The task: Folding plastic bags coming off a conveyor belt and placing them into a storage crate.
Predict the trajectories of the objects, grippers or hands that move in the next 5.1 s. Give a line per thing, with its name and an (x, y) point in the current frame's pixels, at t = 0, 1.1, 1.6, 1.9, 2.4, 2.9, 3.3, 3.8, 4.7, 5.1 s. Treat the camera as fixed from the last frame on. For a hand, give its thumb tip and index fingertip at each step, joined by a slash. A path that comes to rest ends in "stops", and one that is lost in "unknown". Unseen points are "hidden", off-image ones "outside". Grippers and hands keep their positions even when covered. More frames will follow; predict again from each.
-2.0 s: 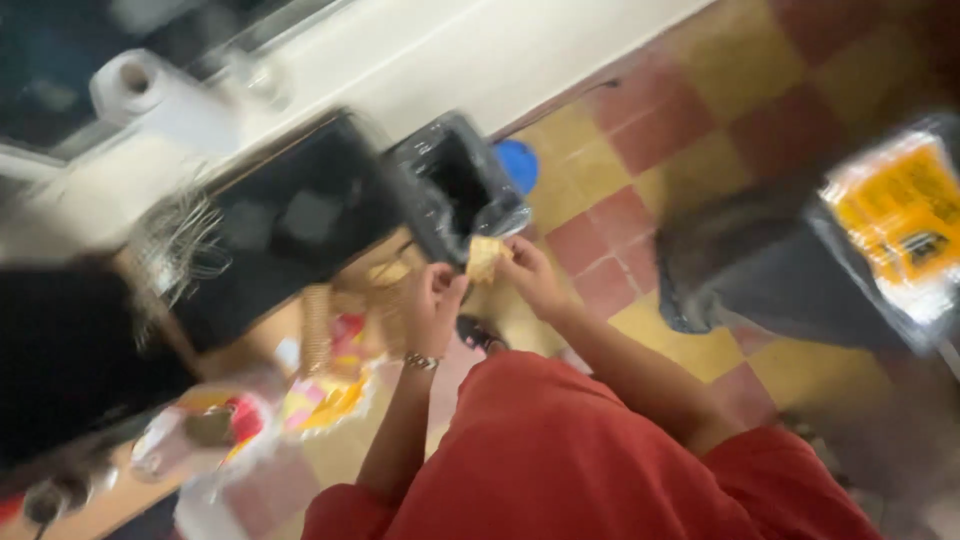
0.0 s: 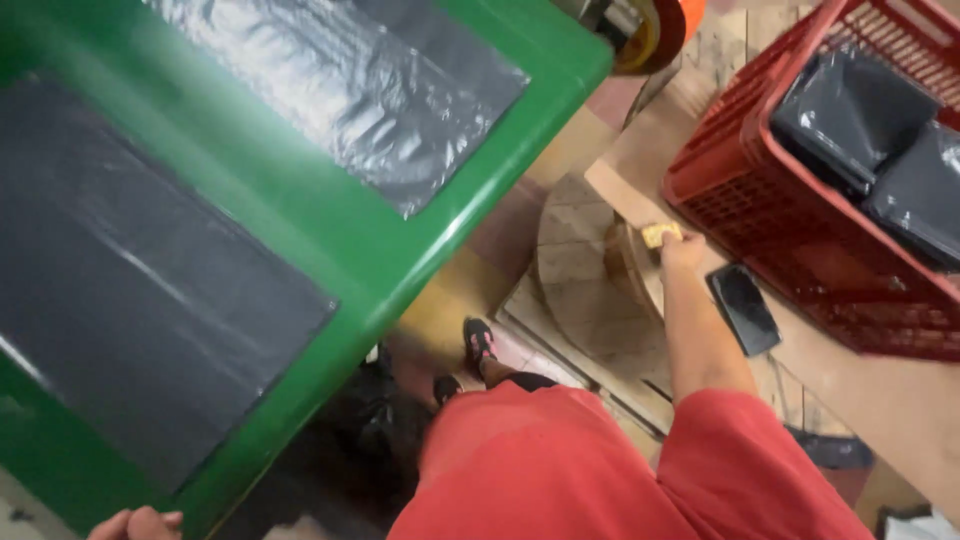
black plastic bag stack: (127, 285) (142, 284) (135, 268) (187, 287) (193, 256) (192, 255) (170, 282) (187, 283) (236, 264) (231, 261)
right hand: (665, 231)/(681, 232) (261, 308)/(304, 296) (278, 305)/(252, 248) (318, 291)/(304, 269) (141, 98)/(179, 137) (149, 155)/(152, 132) (192, 224)/(178, 225) (119, 305)/(82, 257) (274, 297)/(271, 303) (288, 234)/(291, 233)

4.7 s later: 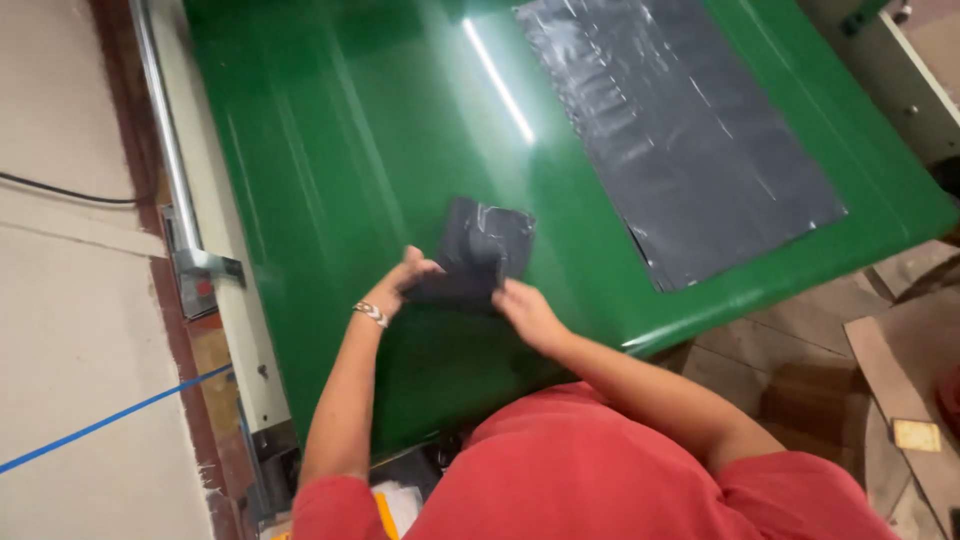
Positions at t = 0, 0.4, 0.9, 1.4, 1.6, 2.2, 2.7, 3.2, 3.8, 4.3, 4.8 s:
black plastic bag stack: (675, 127) (675, 127) (638, 126) (655, 127) (651, 158) (614, 209) (606, 212) (618, 223) (630, 211) (638, 227) (665, 208)
left hand: (425, 257)/(451, 283) (450, 248)/(429, 248) (713, 304)/(695, 251) (680, 264)/(676, 256) (671, 281)/(668, 282) (538, 140)/(535, 146) (600, 150)/(597, 149) (527, 217)/(557, 210) (661, 222)/(623, 186) (671, 277)/(658, 274) (662, 178)/(637, 180)
right hand: (499, 304)/(494, 307) (543, 259)/(539, 256) (782, 212)/(812, 209) (840, 168)/(866, 120) (839, 198)/(829, 175) (658, 82)/(663, 68) (619, 113)/(616, 96) (728, 177)/(725, 182) (635, 195)/(632, 158) (668, 279)/(653, 257) (714, 206)/(712, 208)

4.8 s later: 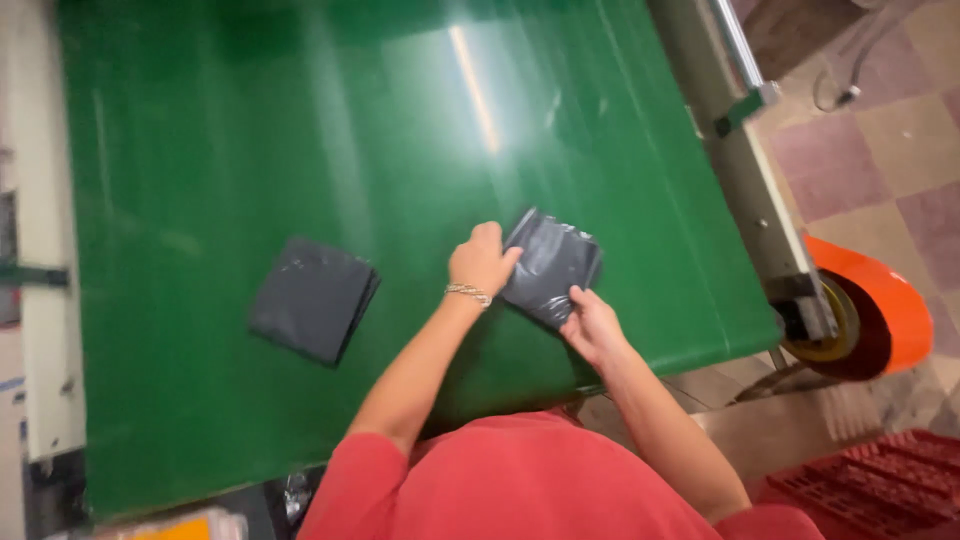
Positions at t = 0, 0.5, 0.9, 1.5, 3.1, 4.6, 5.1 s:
black plastic bag stack: (312, 300) (312, 300) (324, 301) (346, 292) (490, 472) outside outside
black plastic bag stack: (549, 267) (420, 296) (351, 282) (371, 275) (497, 454) outside outside
left hand: (519, 250)/(496, 246) (361, 293)/(344, 284) (304, 280)/(270, 276) (323, 275)/(290, 263) unknown
right hand: (569, 284)/(566, 286) (430, 302)/(447, 264) (345, 293)/(364, 258) (345, 287)/(347, 237) outside/(541, 511) outside outside

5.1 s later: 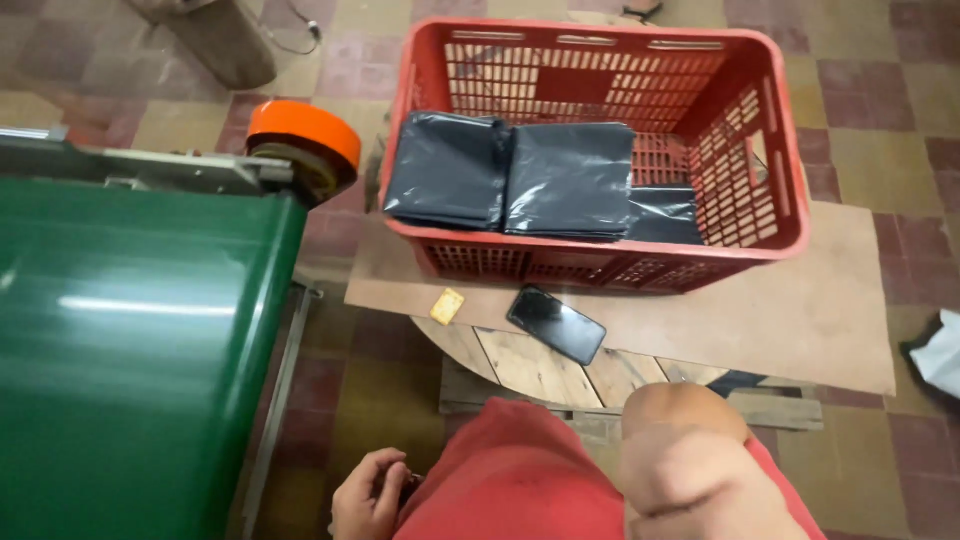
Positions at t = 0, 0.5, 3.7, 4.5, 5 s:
left hand: (399, 464)/(405, 455) (375, 511)/(383, 502) unknown
right hand: (659, 499)/(649, 481) (464, 308)/(467, 302) unknown

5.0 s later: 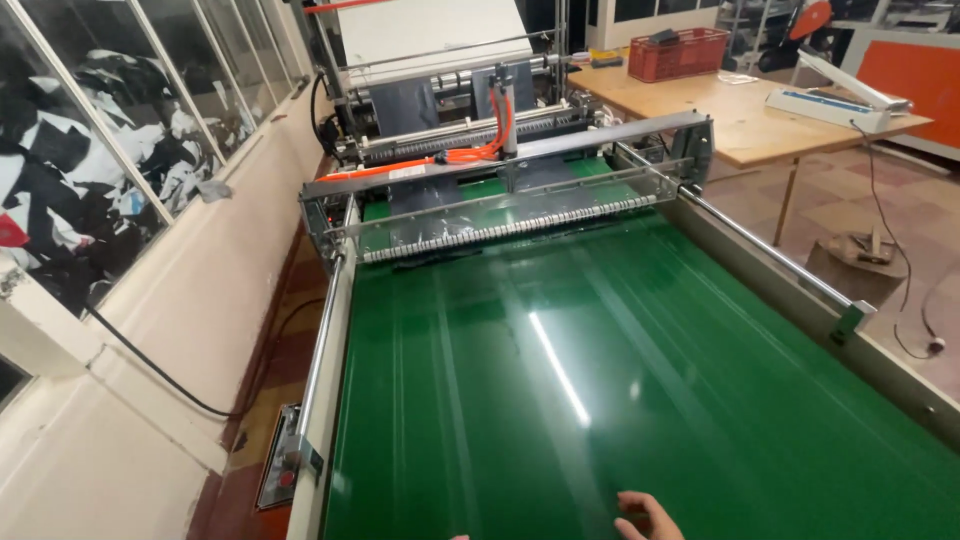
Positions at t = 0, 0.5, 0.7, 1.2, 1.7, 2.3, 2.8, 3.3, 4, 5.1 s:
black plastic bag stack: (435, 252) (435, 252) (435, 252) (455, 445) (453, 457) (460, 439) (463, 441) (470, 442) (487, 439) (484, 420)
right hand: (614, 520)/(619, 494) (584, 491)/(590, 470) (576, 477)/(584, 458) (565, 496)/(585, 510) outside/(572, 512) outside/(567, 520) (564, 528)/outside outside/(572, 500) (625, 430)/(603, 489) (518, 369)/(521, 361)

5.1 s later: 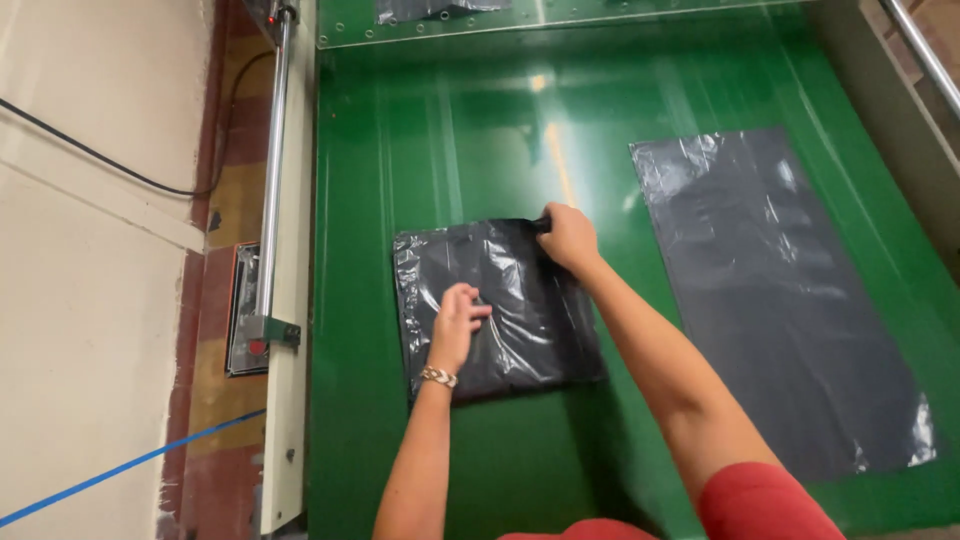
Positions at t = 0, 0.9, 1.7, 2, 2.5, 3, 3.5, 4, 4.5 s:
black plastic bag stack: (495, 310) (486, 358) (490, 374) (527, 393) (528, 408) (512, 412) stops
black plastic bag stack: (773, 300) (773, 300) (773, 300) (773, 300) (766, 301) (758, 292) (789, 352) (719, 335) (716, 339)
left hand: (458, 295)/(469, 288) (467, 327)/(450, 294) (455, 451)/(443, 444) (461, 366)/(485, 406) (553, 423)/(530, 394) (816, 521)/(786, 442) (751, 514)/(745, 503) (697, 262)/(684, 251) (690, 254)/(668, 224)
right hand: (540, 235)/(546, 223) (499, 386)/(500, 345) (475, 465)/(466, 421) (536, 473)/(530, 472) (848, 419)/(849, 403) (884, 397)/(888, 395) (953, 481)/(920, 464) (843, 278)/(841, 287) (806, 272)/(827, 240)

